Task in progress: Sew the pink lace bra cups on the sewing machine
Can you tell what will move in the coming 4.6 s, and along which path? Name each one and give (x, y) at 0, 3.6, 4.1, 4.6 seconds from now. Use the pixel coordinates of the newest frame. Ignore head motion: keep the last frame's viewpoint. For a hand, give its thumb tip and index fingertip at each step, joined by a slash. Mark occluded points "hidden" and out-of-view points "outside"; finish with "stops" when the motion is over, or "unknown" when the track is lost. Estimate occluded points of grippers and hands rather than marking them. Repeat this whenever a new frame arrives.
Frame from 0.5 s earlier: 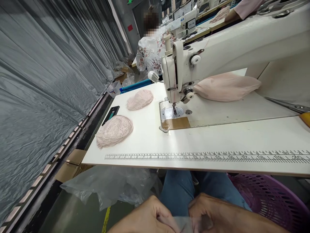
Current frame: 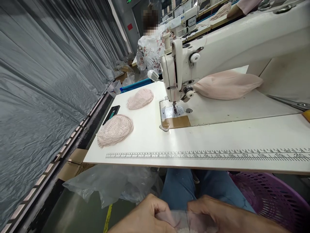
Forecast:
pink lace bra cup with sheer mesh lining: (183, 223) (188, 216) (187, 214) (186, 212)
left hand: outside/(170, 229) outside/(185, 227) unknown
right hand: outside outside/(196, 232) unknown

